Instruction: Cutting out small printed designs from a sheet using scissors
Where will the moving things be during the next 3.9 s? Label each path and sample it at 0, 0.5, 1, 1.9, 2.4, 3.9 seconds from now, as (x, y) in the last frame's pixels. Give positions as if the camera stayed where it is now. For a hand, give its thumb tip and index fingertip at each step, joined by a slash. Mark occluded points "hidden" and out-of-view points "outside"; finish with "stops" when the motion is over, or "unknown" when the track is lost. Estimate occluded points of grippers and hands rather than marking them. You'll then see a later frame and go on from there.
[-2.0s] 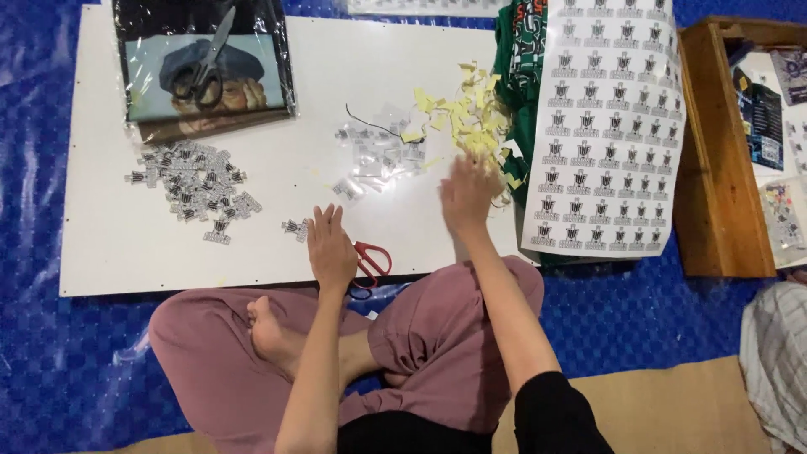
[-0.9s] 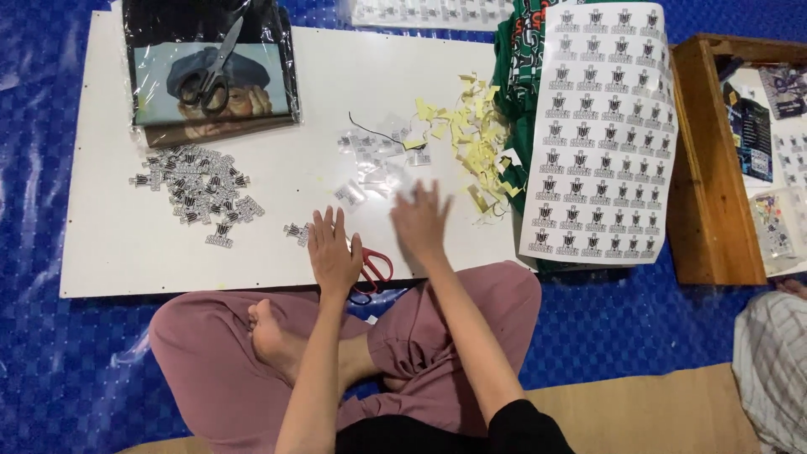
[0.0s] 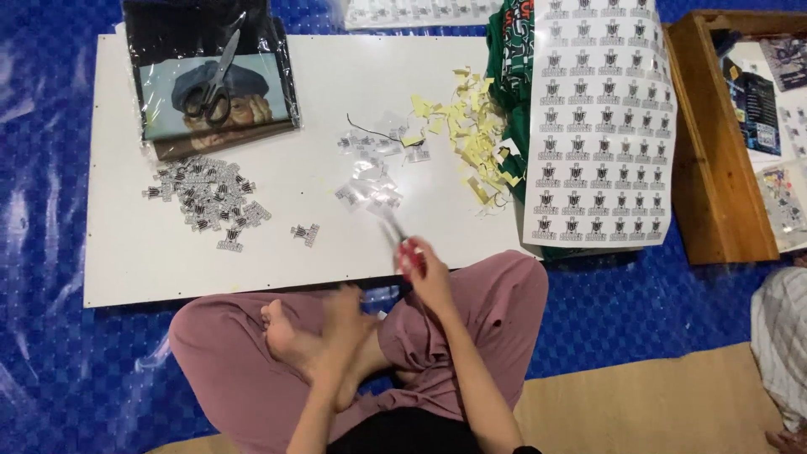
red-handled scissors: (403, 246) (423, 230) (387, 245) (451, 228) (443, 229) (461, 253)
left hand: (373, 320)/(360, 302) (375, 304)/(370, 304) (374, 269)/(371, 264) (343, 291)/(343, 299) (353, 293)/(348, 295) (381, 254)/(377, 240)
right hand: (408, 266)/(411, 238) (414, 242)/(425, 225) (380, 261)/(386, 240) (440, 226)/(456, 219) (432, 230)/(445, 224) (439, 257)/(455, 241)

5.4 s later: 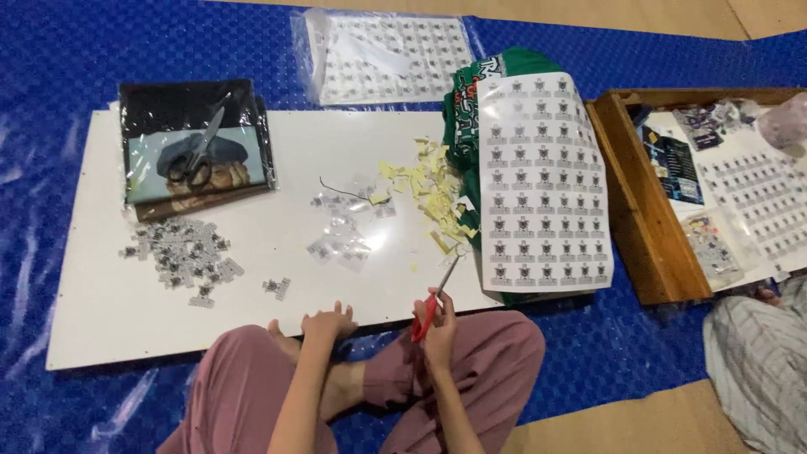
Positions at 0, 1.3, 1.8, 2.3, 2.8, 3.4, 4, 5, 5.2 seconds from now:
red-handled scissors: (434, 300) (401, 312) (396, 282) (410, 269) (375, 307) (371, 305) (375, 305) (373, 308) (396, 298)
small square logo sticker: hidden (354, 274) (374, 265) (367, 274) (350, 259) (345, 263) (348, 267) (346, 272) (356, 276)
left hand: (354, 323)/(351, 311) (357, 279)/(349, 261) (340, 267)/(351, 261) (368, 285)/(370, 286) (350, 268)/(354, 264) (351, 274)/(358, 272) (360, 279)/(361, 289) (359, 285)/(361, 291) (366, 290)/(371, 295)
right hand: (417, 306)/(429, 291) (388, 304)/(400, 291) (377, 284)/(390, 268) (389, 271)/(399, 255) (354, 302)/(358, 290) (355, 307)/(353, 294) (360, 309)/(357, 290) (363, 313)/(358, 289) (384, 299)/(379, 285)

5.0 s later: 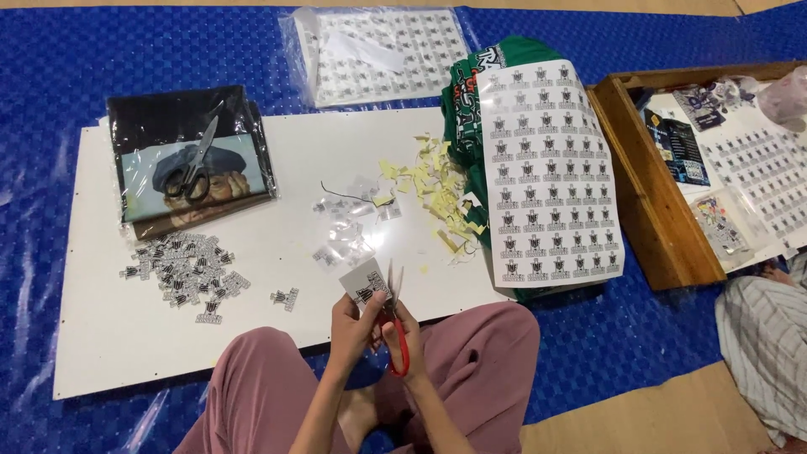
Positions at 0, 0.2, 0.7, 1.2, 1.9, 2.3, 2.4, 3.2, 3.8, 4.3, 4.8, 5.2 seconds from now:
red-handled scissors: (395, 318) (418, 307) (445, 302) (432, 308) (441, 303) (435, 318) (434, 321) (410, 353) (402, 367) (402, 372) stops
small square logo sticker: (364, 284) (375, 287) (407, 305) (394, 314) (403, 315) (379, 303) (383, 306) (371, 323) (365, 325) (363, 333) stops
left hand: (379, 296)/(380, 302) (388, 301)/(392, 306) (368, 315)/(371, 315) (359, 327)/(364, 323) (395, 325)/(392, 327) (378, 319)/(382, 323) (380, 320)/(384, 322) (367, 338)/(370, 331) (366, 339)/(359, 339) (369, 350)/(359, 352) (367, 359)/(359, 356) (369, 356)/(359, 358)
right hand: (386, 325)/(377, 299) (406, 309)/(399, 294) (419, 306)/(429, 290) (404, 314)/(415, 293) (414, 311)/(420, 291) (414, 324)/(410, 301) (412, 330)/(409, 304) (400, 372)/(385, 336) (385, 386)/(367, 342) (389, 391)/(367, 366) (391, 394)/(365, 368) (388, 388)/(371, 375)

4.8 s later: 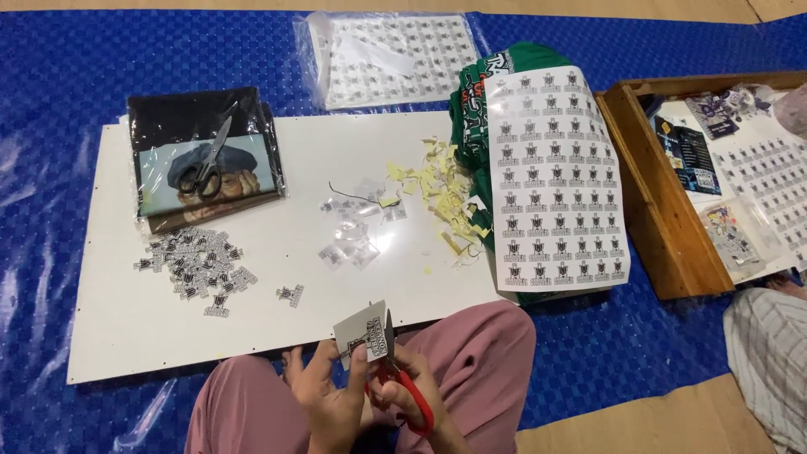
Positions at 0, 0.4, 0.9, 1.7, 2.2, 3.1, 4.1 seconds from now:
red-handled scissors: (396, 371) (393, 370) (391, 366) (435, 292) (415, 354) (399, 373) (402, 376)
small square logo sticker: (361, 333) (363, 331) (360, 324) (377, 302) (354, 319) (366, 339) (377, 346)
left hand: (363, 352)/(355, 350) (365, 350)/(355, 351) (365, 344)/(359, 344) (358, 317)/(333, 279) (354, 335)/(350, 334) (367, 356)/(358, 355) (375, 361)/(369, 364)
right hand: (385, 386)/(361, 361) (382, 380)/(366, 369) (376, 375)/(366, 360) (400, 293)/(416, 278) (400, 380)/(383, 341) (393, 403)/(361, 354) (398, 395)/(370, 360)

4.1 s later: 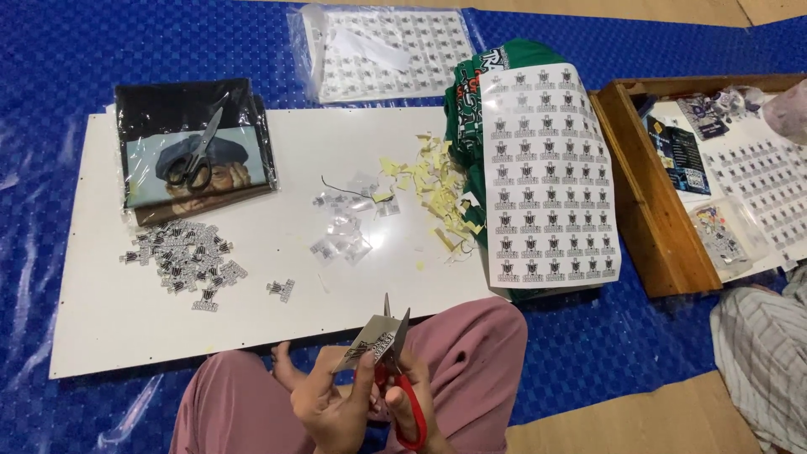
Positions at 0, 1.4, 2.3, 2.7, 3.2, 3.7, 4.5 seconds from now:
small square logo sticker: (372, 342) (357, 337) (351, 314) (353, 318) (353, 322) (356, 323) (361, 324)
left hand: (370, 357)/(363, 361) (361, 355)/(343, 342) (366, 337)/(360, 327) (367, 343)/(363, 333) (368, 346)/(363, 336) stops
right hand: (392, 392)/(363, 356) (380, 388)/(366, 375) (386, 384)/(354, 332) (386, 387)/(360, 333) (391, 397)/(358, 338) (394, 393)/(361, 351) (397, 400)/(356, 364)

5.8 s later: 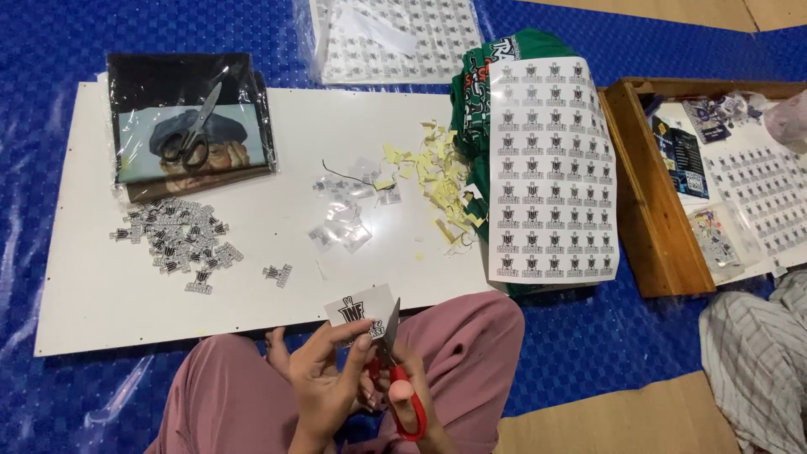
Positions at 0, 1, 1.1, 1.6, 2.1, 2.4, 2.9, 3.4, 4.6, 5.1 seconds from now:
small square logo sticker: (361, 314) (359, 317) (358, 317) (357, 319) (361, 321) (358, 323) stops
left hand: (369, 343)/(369, 323) (357, 339)/(322, 301) (357, 340)/(322, 301) (356, 343)/(324, 304) (359, 346)/(324, 310) (364, 354)/(324, 328) (365, 355)/(325, 332) (367, 354)/(325, 336) (376, 353)/(362, 335) (366, 350)/(321, 318)
right hand: (397, 388)/(361, 354) (389, 390)/(357, 368) (388, 391)/(356, 363) (386, 398)/(362, 377) (401, 402)/(353, 366) (395, 397)/(361, 371) (398, 397)/(358, 369) (399, 398)/(356, 362) stops

